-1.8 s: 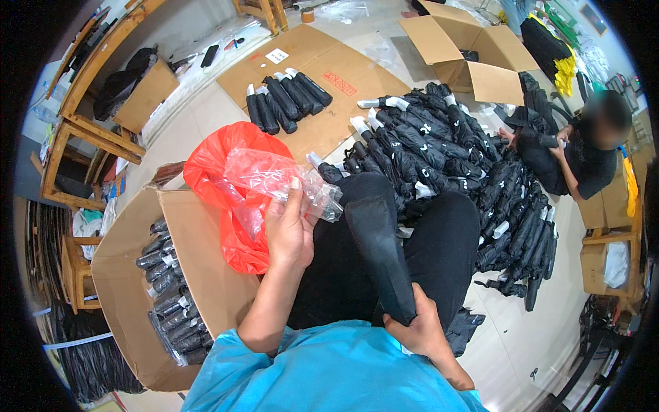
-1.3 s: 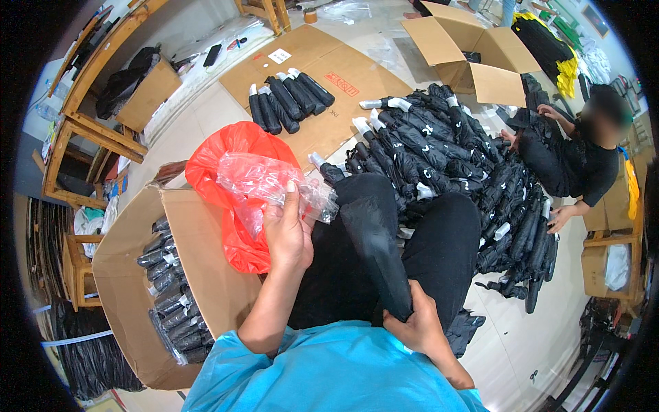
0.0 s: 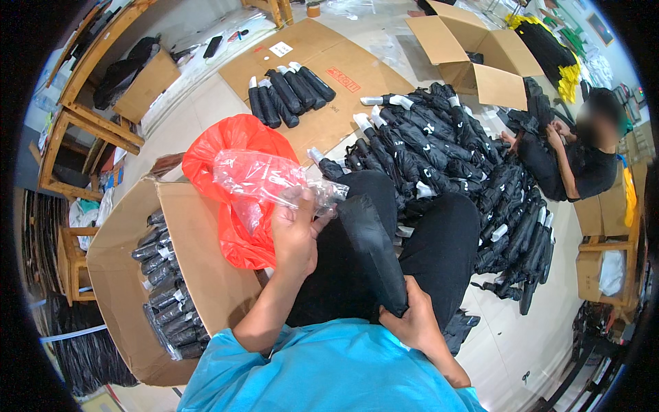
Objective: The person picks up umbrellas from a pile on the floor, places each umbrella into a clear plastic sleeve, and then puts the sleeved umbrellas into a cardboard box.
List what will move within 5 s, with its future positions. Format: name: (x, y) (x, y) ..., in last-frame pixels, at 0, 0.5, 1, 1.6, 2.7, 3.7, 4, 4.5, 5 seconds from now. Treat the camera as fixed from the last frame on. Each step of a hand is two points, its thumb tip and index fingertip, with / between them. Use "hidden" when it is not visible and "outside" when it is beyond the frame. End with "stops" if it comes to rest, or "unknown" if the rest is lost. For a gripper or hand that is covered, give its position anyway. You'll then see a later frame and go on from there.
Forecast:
black folded umbrella: (375, 253) (367, 256) (381, 248) (379, 250) (372, 251) (369, 222) (350, 243) (276, 223) (155, 279)
clear plastic sleeve: (278, 180) (302, 160) (313, 175) (305, 169) (301, 159) (360, 204) (333, 214) (270, 219) (152, 281)
left hand: (307, 191)/(311, 186) (321, 195)/(331, 190) (313, 198)/(330, 196) (330, 202)/(334, 191) (333, 205)/(339, 196) (390, 266)/(387, 243) (340, 208)/(344, 196) (299, 224)/(304, 222) (135, 282)/(144, 269)
right hand: (381, 311)/(391, 287) (380, 310)/(389, 284) (383, 304)/(395, 278) (383, 306)/(394, 280) (393, 307)/(406, 273) (385, 294)/(401, 266) (372, 307)/(381, 269) (395, 235)/(341, 224) (389, 238)/(347, 242)

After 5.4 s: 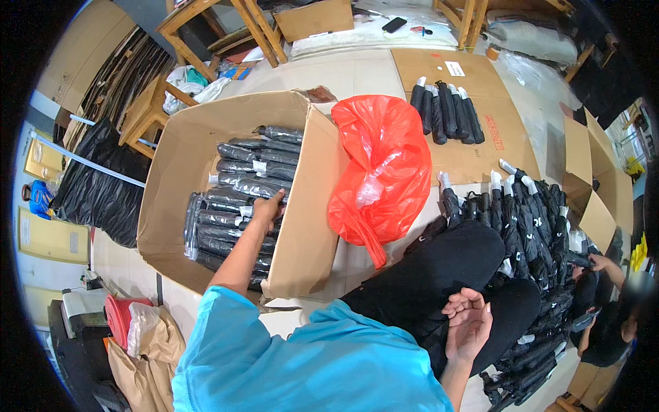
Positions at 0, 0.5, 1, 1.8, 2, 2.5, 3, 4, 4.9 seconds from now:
black folded umbrella: (252, 186) (248, 181) (241, 170) hidden hidden hidden hidden hidden hidden
clear plastic sleeve: (250, 185) (246, 181) (238, 169) hidden hidden hidden hidden hidden hidden
black folded umbrella: hidden hidden hidden hidden hidden hidden hidden (535, 370) (533, 302)
left hand: (280, 192)/(281, 200) (272, 177)/(261, 197) (227, 157)/(224, 160) (273, 185)/(273, 174) (266, 179)/(265, 168) (252, 120)/(249, 107) (398, 226)/(402, 218) (425, 257)/(414, 262) (535, 335)/(543, 307)
right hand: (491, 304)/(466, 291) (487, 304)/(467, 293) (484, 308)/(467, 297) (496, 320)/(498, 308) (515, 341)/(516, 334) (498, 340)/(496, 358) (513, 345)/(514, 354) (517, 368)/(521, 378) (477, 350)/(492, 338)

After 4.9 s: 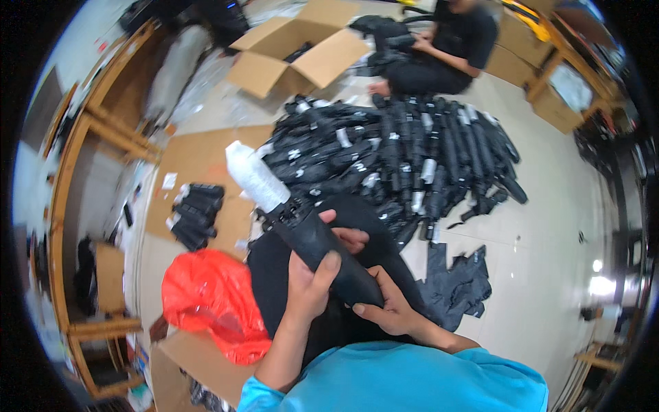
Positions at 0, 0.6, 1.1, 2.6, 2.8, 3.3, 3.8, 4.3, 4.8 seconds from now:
black folded umbrella: (311, 237) (332, 293) (346, 311) (340, 260) (335, 266) (332, 259) (320, 283) (316, 311) (312, 300)
clear plastic sleeve: hidden hidden hidden (239, 311) (228, 310) (206, 319) (231, 280) (242, 279) (238, 286)
left hand: (337, 253)/(327, 217) (346, 317)/(343, 294) (359, 326)/(349, 300) (259, 306)/(260, 304) (252, 307)/(254, 309) (180, 319)/(180, 316) (226, 290)/(233, 272) (230, 288)/(240, 271) (239, 291)/(244, 275)
right hand: (354, 307)/(355, 278) (354, 232)/(364, 193) (343, 275)/(336, 271) (353, 306)/(357, 291) (348, 312)/(354, 296) (377, 276)/(339, 302) (347, 325)/(338, 317) (349, 348)/(341, 329) (343, 342)/(337, 328)

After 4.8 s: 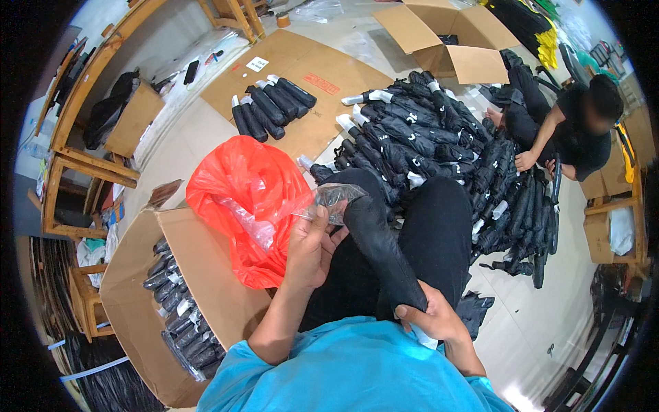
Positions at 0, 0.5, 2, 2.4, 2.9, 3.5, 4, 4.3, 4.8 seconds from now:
black folded umbrella: (386, 257) (384, 261) (380, 259) (372, 244) (367, 231) (296, 224) (159, 299) (168, 267) (176, 258)
clear plastic sleeve: (319, 201) (318, 198) (313, 210) (332, 200) (356, 211) (290, 220) (154, 298) (167, 263) (177, 257)
left hand: (320, 206)/(330, 193) (329, 214)/(338, 200) (337, 221)/(339, 207) (355, 240)/(360, 222) (380, 246)/(383, 223) (316, 221)/(313, 209) (150, 292)/(153, 289) (178, 287)/(164, 273) (188, 251)/(183, 237)
right hand: (395, 313)/(392, 296) (397, 311)/(401, 293) (397, 300)/(413, 276) (392, 302)/(408, 277) (378, 293)/(396, 259) (400, 232)/(352, 226) (394, 213)/(349, 224) (426, 215)/(393, 225) (427, 234)/(401, 237)

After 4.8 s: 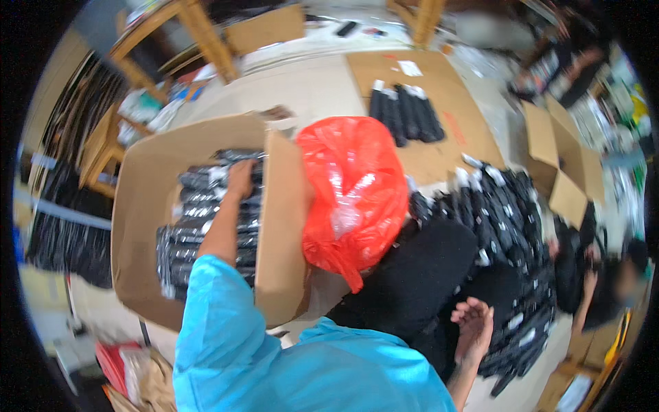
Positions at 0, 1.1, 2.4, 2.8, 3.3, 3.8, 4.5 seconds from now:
black folded umbrella: hidden hidden (526, 346) (503, 384) (496, 353) (511, 337) (484, 346)
clear plastic sleeve: hidden hidden (324, 194) (320, 200) (326, 198) (499, 247) (439, 246)
left hand: (248, 177)/(253, 163) (352, 193)/(354, 181) (329, 203)/(322, 187) (328, 204)/(318, 196) (324, 194)/(321, 187) (460, 275)/(475, 264) (429, 197)/(425, 175)
right hand: (494, 309)/(471, 300) (484, 326)/(488, 339) (526, 347)/(527, 356) (535, 382)/(532, 371) (510, 361)/(494, 334) (493, 356)/(503, 318) (474, 358)/(478, 336)

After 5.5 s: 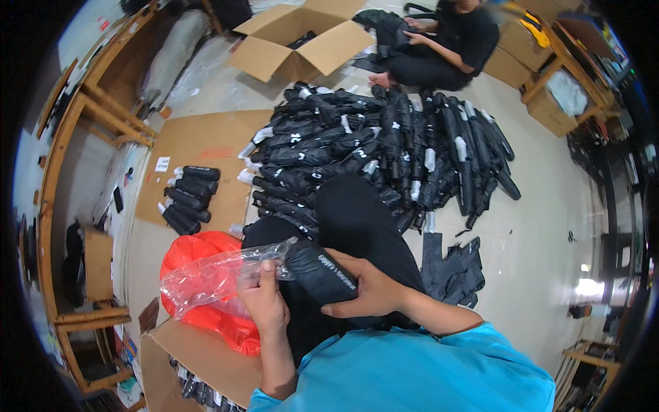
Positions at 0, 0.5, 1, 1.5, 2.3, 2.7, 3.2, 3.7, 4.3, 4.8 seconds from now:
black folded umbrella: (327, 280) (343, 273) (319, 279) (321, 283) (306, 271) (294, 270) (298, 280) (295, 272) (268, 259) (261, 261)
clear plastic sleeve: (227, 276) (226, 263) (221, 227) (247, 213) (256, 234) (240, 245) (207, 235) (245, 230) (231, 238) (237, 246)
left hand: (262, 260)/(266, 264) (244, 259)/(252, 251) (285, 264)/(271, 246) (297, 270)/(297, 252) (314, 288)/(315, 268) (288, 288)/(275, 242) (232, 240)/(235, 228) (274, 245)/(270, 234) (251, 246)/(257, 231) (254, 244)/(252, 237)
right hand: (326, 314)/(308, 260) (330, 299)/(321, 267) (318, 309)/(314, 274) (322, 310)/(317, 277) (341, 319)/(343, 290) (331, 315)/(333, 285) (332, 324)/(333, 294) (327, 311)/(331, 284) (320, 310)/(326, 288) (314, 309)/(323, 293)

